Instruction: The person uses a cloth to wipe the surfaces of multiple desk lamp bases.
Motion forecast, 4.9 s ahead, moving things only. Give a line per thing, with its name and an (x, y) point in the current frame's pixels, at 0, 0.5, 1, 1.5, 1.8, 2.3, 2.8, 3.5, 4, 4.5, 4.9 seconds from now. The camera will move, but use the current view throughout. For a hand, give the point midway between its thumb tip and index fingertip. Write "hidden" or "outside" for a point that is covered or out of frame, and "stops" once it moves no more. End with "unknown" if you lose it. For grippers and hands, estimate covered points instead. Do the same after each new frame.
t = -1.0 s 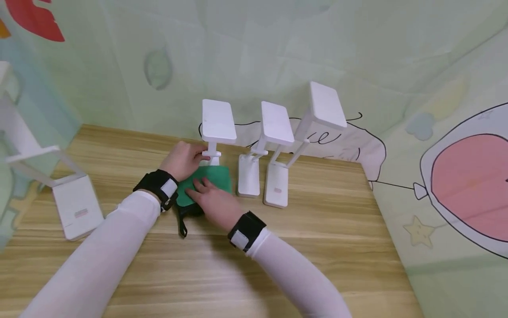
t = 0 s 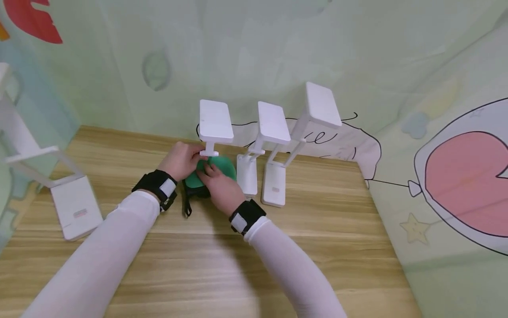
green cloth with black trim: (208, 175) (207, 190) (195, 183) (204, 175) (211, 182) (198, 188) (206, 173) (206, 192) (198, 182) (207, 173) (210, 186)
right hand: (211, 179) (207, 197) (190, 188) (206, 178) (213, 189) (196, 194) (208, 175) (208, 199) (195, 186) (210, 177) (212, 192)

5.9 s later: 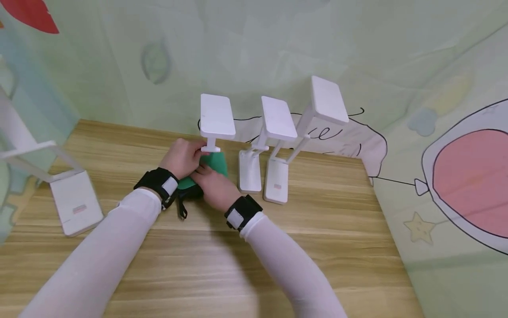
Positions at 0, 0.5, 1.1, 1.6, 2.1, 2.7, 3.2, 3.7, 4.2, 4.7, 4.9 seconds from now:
green cloth with black trim: (202, 174) (209, 169) (205, 188) (201, 174) (210, 171) (205, 188) (203, 172) (212, 176) (201, 189) (205, 169) (209, 170)
right hand: (202, 179) (210, 171) (205, 194) (198, 179) (212, 174) (205, 191) (200, 176) (214, 180) (198, 193) (206, 174) (213, 175)

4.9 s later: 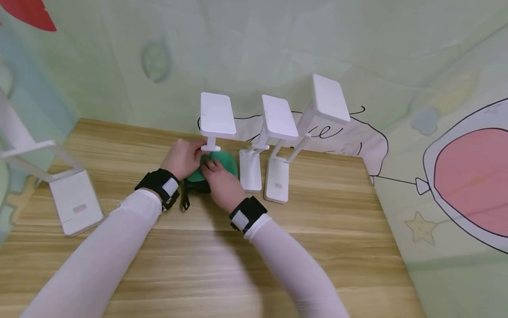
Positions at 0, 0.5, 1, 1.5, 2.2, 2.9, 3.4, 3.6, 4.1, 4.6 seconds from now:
green cloth with black trim: (210, 170) (211, 186) (201, 183) (207, 168) (211, 184) (203, 173) (215, 176) (214, 186) (201, 182) (207, 169)
right hand: (213, 174) (211, 191) (197, 189) (209, 173) (212, 191) (205, 178) (218, 182) (217, 193) (198, 188) (209, 172)

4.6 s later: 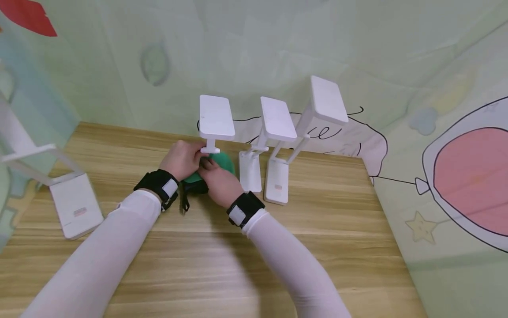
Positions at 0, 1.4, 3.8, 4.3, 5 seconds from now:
green cloth with black trim: (207, 171) (209, 172) (198, 182) (200, 181) (192, 173)
white folding desk lamp: (29, 153) (29, 153) (29, 152) (58, 146) (148, 126)
left hand: (212, 152) (212, 152) (39, 171) (78, 161) (155, 142)

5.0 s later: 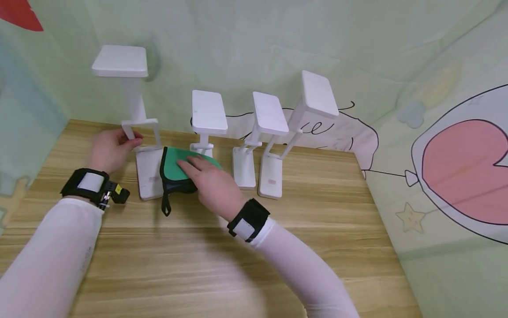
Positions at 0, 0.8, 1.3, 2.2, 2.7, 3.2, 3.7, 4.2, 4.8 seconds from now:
green cloth with black trim: (186, 169) (158, 180) (157, 166) (155, 166) (152, 193) (150, 169) (158, 178) (149, 186) (154, 167)
white folding desk lamp: (140, 122) (151, 122) stops
right hand: (195, 169) (159, 187) (152, 171) (152, 173) (149, 199) (146, 177) (156, 185) (148, 197) (152, 175)

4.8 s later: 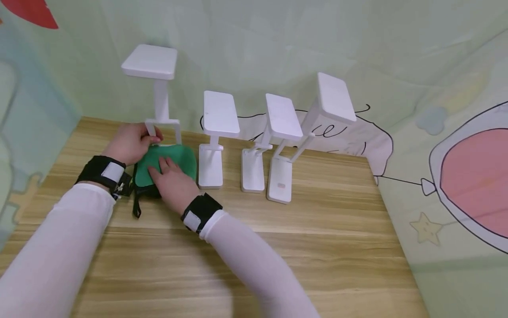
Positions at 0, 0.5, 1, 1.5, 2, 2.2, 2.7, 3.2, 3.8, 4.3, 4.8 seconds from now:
green cloth with black trim: (164, 167) (161, 192) (164, 166) (164, 192) (158, 171) (162, 167) (161, 191) (160, 166) (161, 195) (158, 167) (165, 187)
right hand: (161, 175) (159, 202) (161, 174) (162, 200) (153, 181) (160, 175) (158, 199) (159, 175) (157, 203) (156, 179) (164, 196)

